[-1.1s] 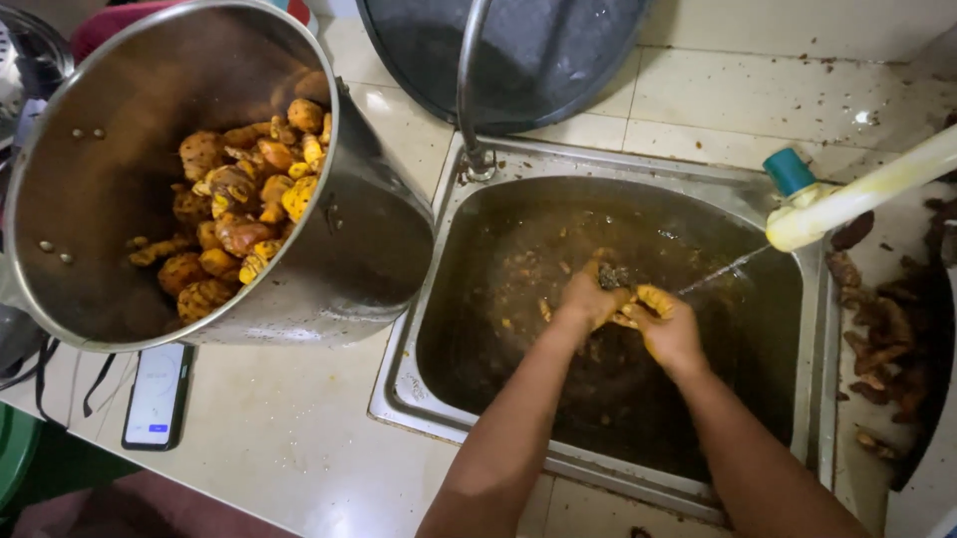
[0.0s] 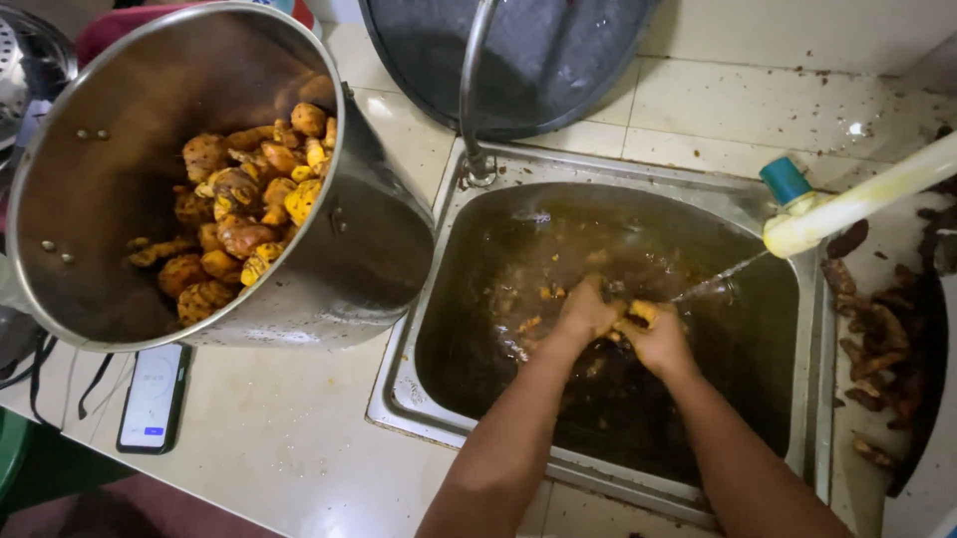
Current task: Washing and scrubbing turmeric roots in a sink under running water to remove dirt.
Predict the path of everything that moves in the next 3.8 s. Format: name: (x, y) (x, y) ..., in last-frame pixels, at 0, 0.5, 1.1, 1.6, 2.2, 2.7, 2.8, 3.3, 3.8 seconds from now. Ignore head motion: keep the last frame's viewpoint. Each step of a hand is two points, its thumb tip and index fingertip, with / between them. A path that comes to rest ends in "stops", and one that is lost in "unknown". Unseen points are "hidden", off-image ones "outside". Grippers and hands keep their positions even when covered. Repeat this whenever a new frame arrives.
dark steel wool scrubber: (613, 290) (610, 284) (583, 266) (610, 269) (590, 265) (621, 274) (618, 267) (587, 273) (594, 268)
left hand: (622, 301)/(607, 286) (620, 297)/(602, 280) (589, 277)/(578, 259) (614, 290)/(602, 260) (596, 279)/(588, 259) (625, 289)/(615, 266) (617, 283)/(604, 263) (600, 287)/(577, 271) (597, 268)/(586, 260)
right hand: (608, 316)/(618, 307) (618, 314)/(621, 300) (629, 310)/(627, 291) (651, 280)/(637, 294) (630, 303)/(619, 292) (625, 309)/(611, 286) (624, 309)/(610, 287) (635, 297)/(626, 283) (630, 297)/(617, 286)

